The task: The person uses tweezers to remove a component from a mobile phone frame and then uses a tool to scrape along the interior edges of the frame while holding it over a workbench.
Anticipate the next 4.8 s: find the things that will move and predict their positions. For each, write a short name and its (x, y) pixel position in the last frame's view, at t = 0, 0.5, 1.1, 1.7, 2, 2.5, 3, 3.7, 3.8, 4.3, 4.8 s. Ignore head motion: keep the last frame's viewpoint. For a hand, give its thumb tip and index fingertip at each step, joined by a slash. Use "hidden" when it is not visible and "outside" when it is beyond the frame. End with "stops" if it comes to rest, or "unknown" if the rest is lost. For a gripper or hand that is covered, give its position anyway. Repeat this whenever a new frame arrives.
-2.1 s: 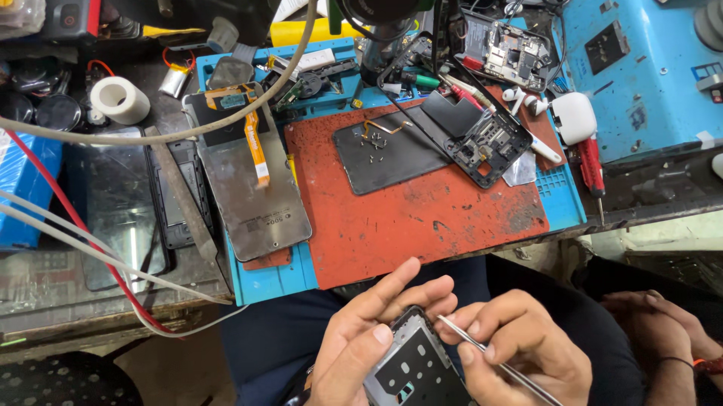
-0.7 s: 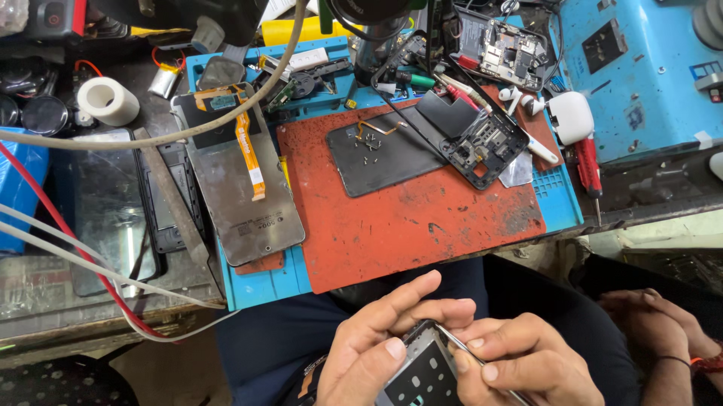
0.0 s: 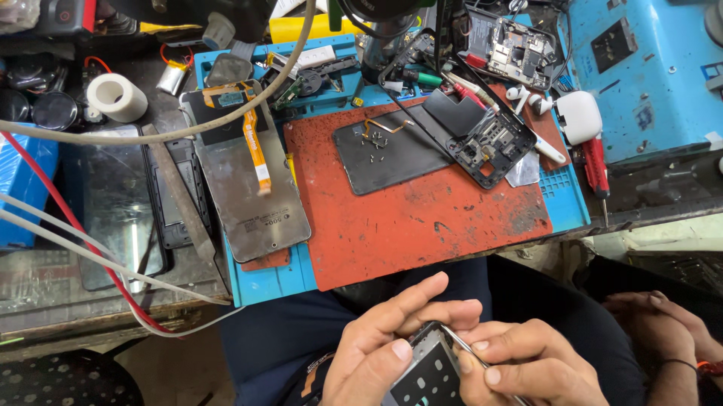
black phone frame: (429, 379) (434, 381) (436, 381) (439, 382) (435, 379) (431, 373) (421, 352) (448, 357) (433, 366) (309, 248) (332, 280)
metal tweezers: (488, 365) (512, 366) (536, 374) (512, 337) (495, 346) (527, 348) (597, 317) (594, 324) (569, 319) (571, 281) (496, 290)
left hand: (398, 348)/(440, 283) (401, 349)/(449, 291) (405, 353)/(445, 286) (411, 343)/(434, 270) (410, 328)/(430, 266) (402, 314)/(426, 259) (348, 267)/(386, 220) (408, 283)/(453, 239) (465, 328)/(497, 247) (344, 257)/(311, 144) (385, 289)/(303, 210)
right hand: (459, 355)/(491, 367) (466, 345)/(500, 352) (493, 360)/(524, 369) (462, 352)/(439, 318) (474, 353)/(448, 306) (482, 345)/(482, 330) (518, 267)/(503, 271) (539, 343)/(506, 315) (526, 341)/(490, 321) (511, 247)/(511, 224) (476, 276)/(479, 277)

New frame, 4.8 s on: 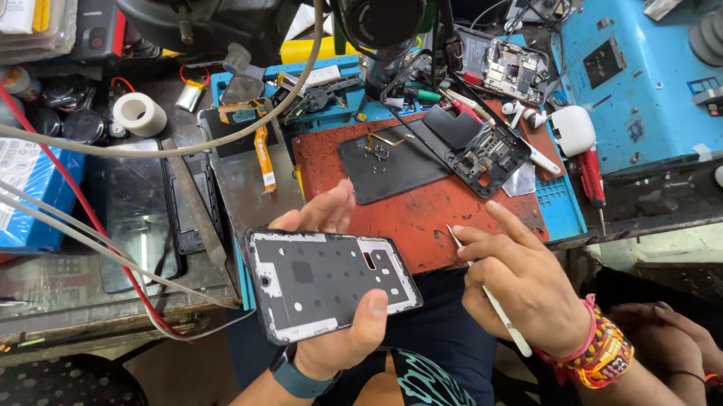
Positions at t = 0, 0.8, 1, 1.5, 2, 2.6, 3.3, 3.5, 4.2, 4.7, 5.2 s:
black phone frame: (331, 282) (327, 292) (328, 291) (339, 299) (342, 301) (339, 300) (336, 302) (335, 303) (327, 311) stops
metal tweezers: (488, 291) (508, 309) (503, 307) (508, 306) (495, 298) (495, 292) (473, 297) (470, 294) (468, 296) (448, 280) (447, 282)
left hand: (380, 290)/(303, 218) (382, 302)/(299, 231) (382, 303)/(297, 233) (409, 314)/(313, 256) (410, 314)/(315, 274) (404, 309)/(305, 281) (400, 307)/(300, 285) (402, 309)/(303, 288) (399, 312)/(297, 292) (398, 315)/(298, 292) (396, 318)/(294, 294)
right hand: (469, 279)/(471, 278) (487, 285)/(482, 266) (482, 290)/(483, 267) (453, 285)/(471, 286) (439, 281)/(454, 283) (440, 273)/(454, 278) (424, 271)/(443, 275) (420, 268)/(436, 270) (413, 268)/(429, 269) (401, 260)/(418, 261) (399, 261)/(413, 259)

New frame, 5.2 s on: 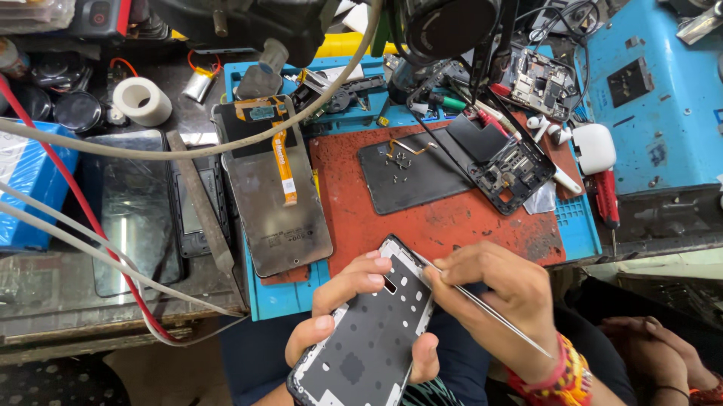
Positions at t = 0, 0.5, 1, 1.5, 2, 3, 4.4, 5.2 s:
black phone frame: (364, 333) (362, 331) (371, 343) (439, 354) (438, 367) (431, 328) (376, 332) (371, 329)
metal tweezers: (482, 304) (478, 298) (544, 317) (521, 350) (491, 346) (466, 313) (502, 313) (491, 302)
left hand: (433, 342)/(333, 316) (433, 340)/(335, 311) (439, 363)/(343, 326) (430, 399)/(428, 395) outside/(421, 391) (432, 357)/(442, 340) (449, 366)/(356, 301) (444, 364)/(349, 305)
right hand: (430, 277)/(448, 278) (426, 271)/(443, 272) (493, 263)/(495, 250) (460, 314)/(458, 302) (461, 305)/(464, 291) (453, 307)/(445, 285) (450, 291)/(470, 300) (439, 280)/(457, 285)

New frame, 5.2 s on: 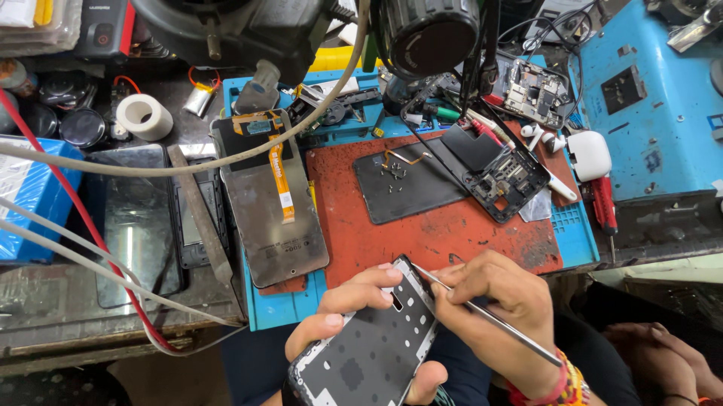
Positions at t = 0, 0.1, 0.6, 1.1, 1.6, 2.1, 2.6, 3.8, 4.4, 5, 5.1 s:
black phone frame: (366, 344) (368, 345) (385, 355) (448, 364) (443, 362) (433, 359) (426, 341) (380, 353) (358, 330) (373, 332) (372, 332)
metal tweezers: (487, 315) (491, 319) (524, 336) (533, 344) (519, 350) (481, 340) (477, 320) (537, 310) (588, 274) (503, 322) (502, 321)
left hand: (439, 379)/(343, 320) (441, 378)/(343, 319) (434, 392)/(365, 354) outside outside outside (435, 390)/(456, 383) (470, 386)/(363, 312) (438, 341)/(324, 282) (448, 354)/(350, 287) (448, 355)/(349, 286)
right hand: (435, 293)/(453, 298) (437, 294)/(455, 301) (473, 290)/(472, 280) (463, 323)/(451, 329) (458, 332)/(444, 324) (449, 319)/(447, 299) (445, 298)/(443, 286) (507, 247)/(486, 207) (637, 243)/(529, 243) (449, 298)/(464, 301) (447, 299)/(463, 301)

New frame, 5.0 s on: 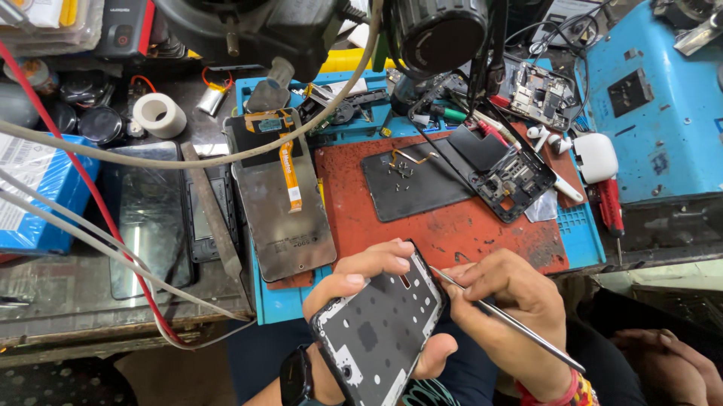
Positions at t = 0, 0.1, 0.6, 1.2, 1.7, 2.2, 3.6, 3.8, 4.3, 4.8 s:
metal tweezers: (507, 319) (506, 318) (499, 318) (491, 316) (505, 331) (520, 348) (491, 352) (488, 351) (494, 349) (549, 347)
right hand: (454, 295)/(469, 298) (452, 296)/(468, 299) (447, 293)/(463, 296) (440, 289)/(459, 290) (450, 304)/(470, 307) (459, 315)/(478, 320) (450, 324)/(474, 332) (448, 324)/(472, 331) (449, 314)/(468, 321) (484, 299)/(504, 309)

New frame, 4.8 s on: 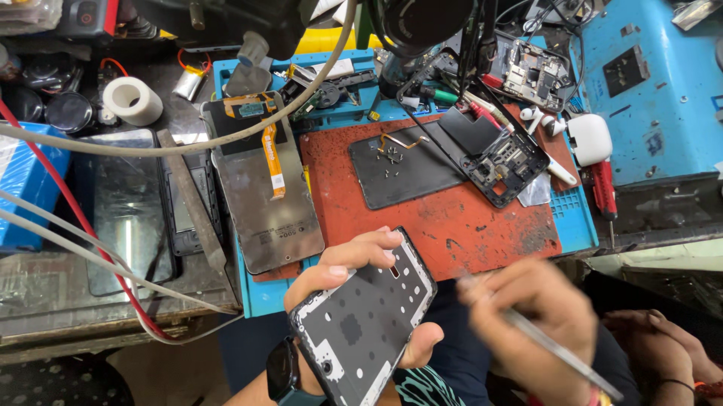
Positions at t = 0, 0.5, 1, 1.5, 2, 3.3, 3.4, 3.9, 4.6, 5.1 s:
metal tweezers: (542, 336) (583, 293) (525, 342) (506, 342) (509, 347) (504, 330) (498, 320) (481, 293) (480, 297) (485, 308)
right hand: (476, 288)/(496, 298) (530, 228)/(547, 239) (456, 303)/(479, 314) (449, 303)/(468, 312) (446, 305)/(468, 314) (438, 288)/(458, 294) (436, 284)/(456, 289) (426, 264)/(444, 270) (426, 270)/(445, 277) (425, 272)/(445, 277)

